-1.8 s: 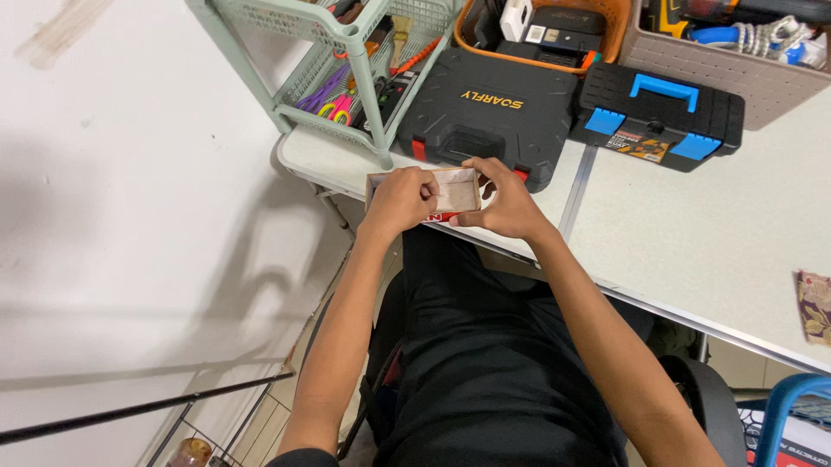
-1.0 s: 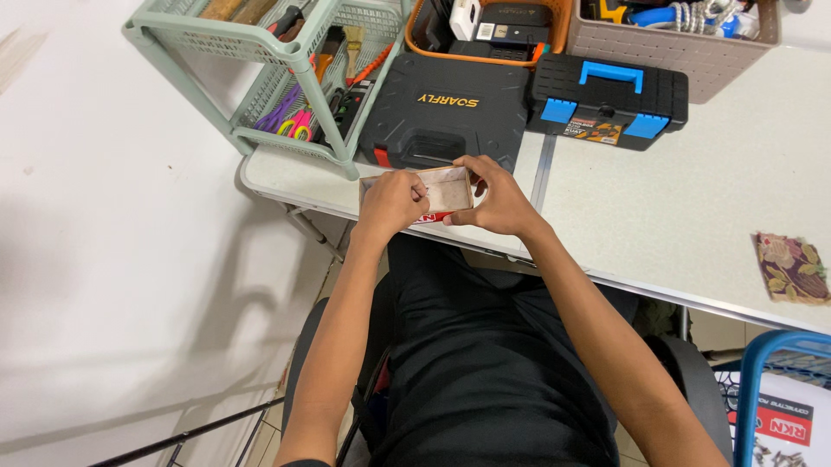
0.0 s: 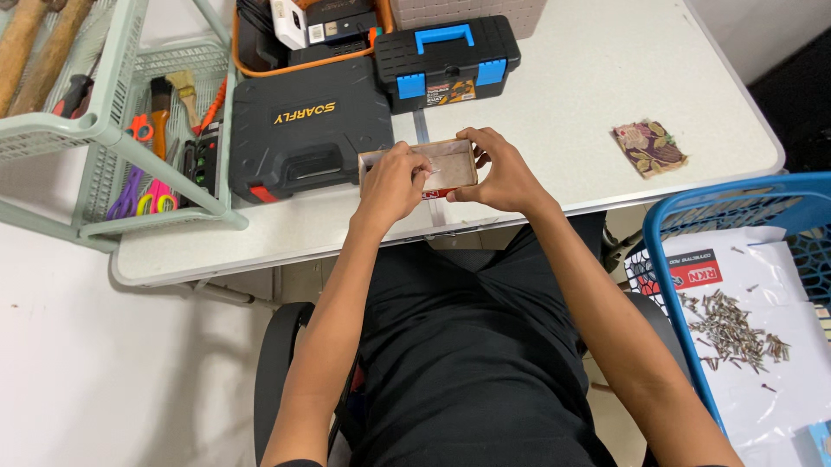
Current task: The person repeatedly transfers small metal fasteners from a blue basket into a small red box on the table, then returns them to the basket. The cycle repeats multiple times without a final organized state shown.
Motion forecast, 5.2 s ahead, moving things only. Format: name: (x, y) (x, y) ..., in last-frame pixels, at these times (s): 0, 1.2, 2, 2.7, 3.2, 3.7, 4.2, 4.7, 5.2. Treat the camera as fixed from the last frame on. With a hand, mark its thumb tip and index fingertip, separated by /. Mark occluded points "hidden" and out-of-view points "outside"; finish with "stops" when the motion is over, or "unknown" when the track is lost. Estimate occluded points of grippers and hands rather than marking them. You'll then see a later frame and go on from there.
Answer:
small red cardboard box: (421, 173) (507, 191) (494, 185) (459, 179) (458, 180) (457, 181) (458, 181) (464, 183) (457, 193)
left hand: (426, 172)/(427, 173) (517, 194)/(508, 191) (499, 182)/(497, 184) (456, 178)/(457, 177) (450, 176)/(451, 173) (447, 179)/(451, 178) (443, 180)/(445, 178) (454, 179)/(453, 179) (560, 198)/(569, 186)
right hand: (450, 203)/(459, 136) (537, 223)/(557, 168) (520, 213)/(539, 160) (482, 203)/(497, 150) (482, 203)/(495, 151) (482, 203)/(491, 149) (483, 205)/(493, 151) (488, 204)/(498, 148) (570, 200)/(581, 169)

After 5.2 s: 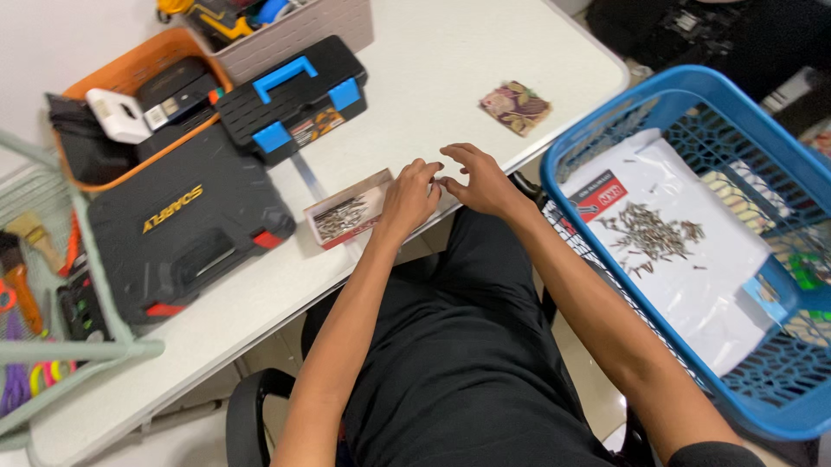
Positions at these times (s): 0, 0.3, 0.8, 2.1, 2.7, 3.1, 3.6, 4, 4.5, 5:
thin metal fastener: hidden hidden hidden hidden (638, 232) (637, 182) (518, 156) (435, 166) (374, 171) (354, 181)
left hand: (437, 184)/(440, 169) (498, 188)/(503, 171) (595, 224)/(604, 208) (663, 265)/(667, 257) (632, 237)/(630, 227) (632, 184)/(628, 179) (512, 158)/(514, 159) (428, 170)/(431, 173) (369, 176)/(373, 177) (330, 190)/(327, 179)
right hand: (445, 183)/(442, 150) (506, 180)/(508, 149) (617, 213)/(625, 186) (639, 278)/(646, 280) (639, 255)/(631, 252) (649, 181)/(641, 184) (524, 154)/(521, 156) (449, 164)/(442, 164) (385, 171)/(381, 167) (373, 182)/(368, 176)

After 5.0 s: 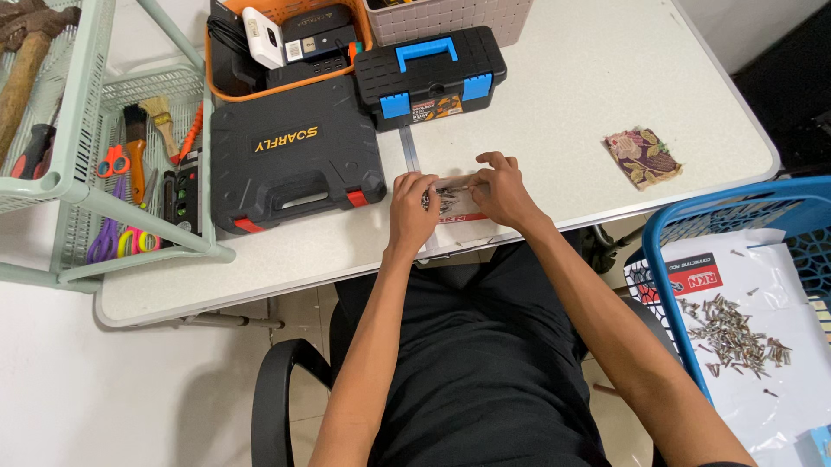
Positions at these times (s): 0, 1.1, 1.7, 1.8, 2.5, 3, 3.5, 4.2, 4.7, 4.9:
left hand: (434, 188)/(435, 177) (433, 197)/(443, 195) (434, 198)/(444, 189) (435, 198)/(444, 188) (435, 198)/(443, 190) (435, 200)/(446, 191) (450, 191)/(453, 155) (440, 192)/(432, 177) (445, 204)/(435, 180) (445, 204)/(438, 179)
right hand: (475, 194)/(472, 187) (465, 185)/(464, 182) (470, 182)/(468, 178) (470, 182)/(467, 179) (469, 184)/(466, 177) (470, 208)/(494, 165) (470, 216)/(494, 171) (469, 219)/(491, 175) (475, 220)/(493, 180) (476, 219)/(494, 180)

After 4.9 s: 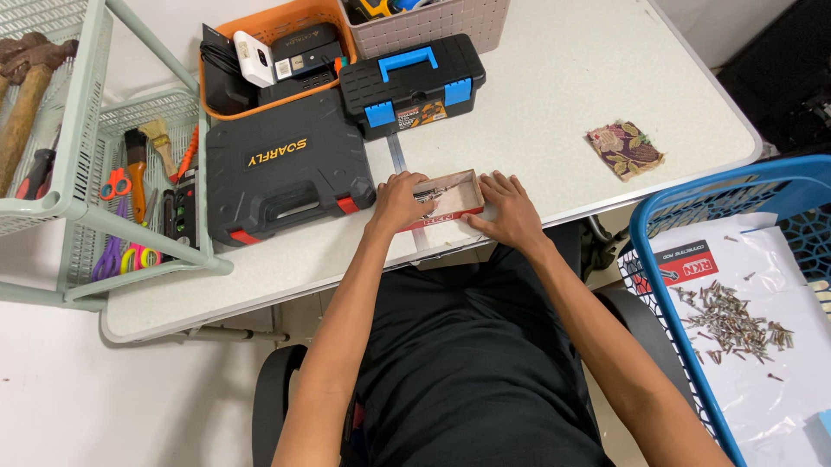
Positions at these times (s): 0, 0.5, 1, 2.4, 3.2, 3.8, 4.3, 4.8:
left hand: (435, 207)/(426, 184) (454, 189)/(451, 166) (514, 206)/(521, 187) (721, 335)/(719, 333) (724, 321)/(721, 317) (729, 325)/(724, 320) (721, 321)/(716, 318) (722, 318)/(717, 315)
right hand: (466, 219)/(480, 181) (476, 222)/(490, 186) (510, 238)/(520, 207) (751, 341)/(754, 335) (719, 348)/(718, 341) (711, 341)/(715, 330) (719, 339)/(720, 323) (716, 331)/(714, 330)

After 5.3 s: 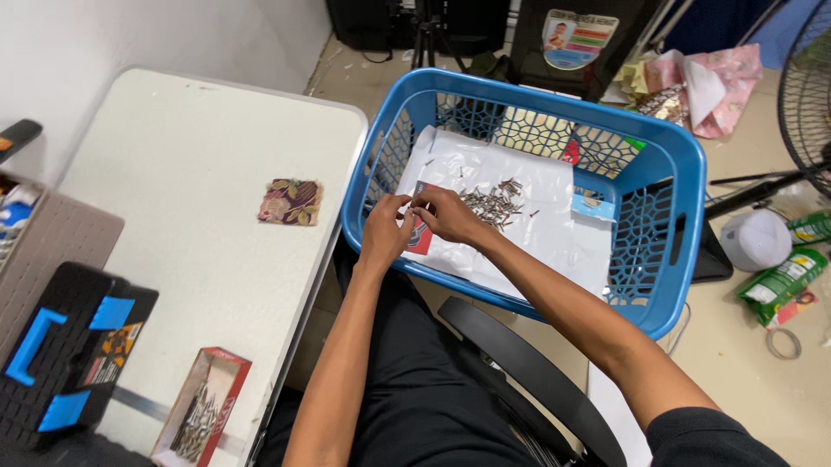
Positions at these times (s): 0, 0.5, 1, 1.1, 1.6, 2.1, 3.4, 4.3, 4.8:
small red cardboard box: (201, 409) (201, 409) (201, 409) (201, 409) (201, 409) (189, 379) stops
thin metal fastener: (413, 205) (318, 246) (251, 298) (241, 311) (192, 352) (181, 369) hidden hidden hidden
left hand: (412, 211)/(410, 198) (315, 248)/(315, 244) (253, 305)/(249, 298) (245, 315)/(241, 309) (190, 358)/(186, 352) (182, 375)/(180, 369) (193, 359)/(194, 354) stops
right hand: (418, 211)/(413, 207) (325, 249)/(325, 242) (255, 298)/(253, 294) (244, 308)/(238, 303) (242, 337)/(221, 319) (234, 360)/(196, 322) (222, 371)/(178, 327) (218, 376)/(188, 318) (225, 367)/(202, 318)

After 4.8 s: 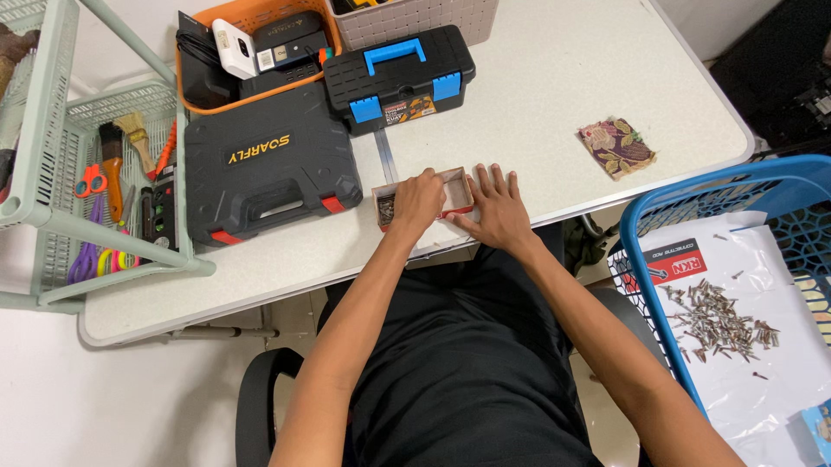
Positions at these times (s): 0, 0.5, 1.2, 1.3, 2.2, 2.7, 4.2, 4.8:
left hand: (436, 189)/(434, 191) (425, 197)/(422, 195) (439, 190)/(433, 194) (439, 189)/(433, 195) (497, 200)/(490, 202) (575, 225)/(568, 225) (735, 335)/(759, 325) (752, 339)/(772, 332)
right hand: (450, 219)/(470, 174) (453, 221)/(473, 177) (455, 221)/(475, 178) (456, 222)/(476, 178) (493, 233)/(505, 199) (576, 263)/(590, 232) (751, 374)/(761, 355) (749, 372)/(740, 357)

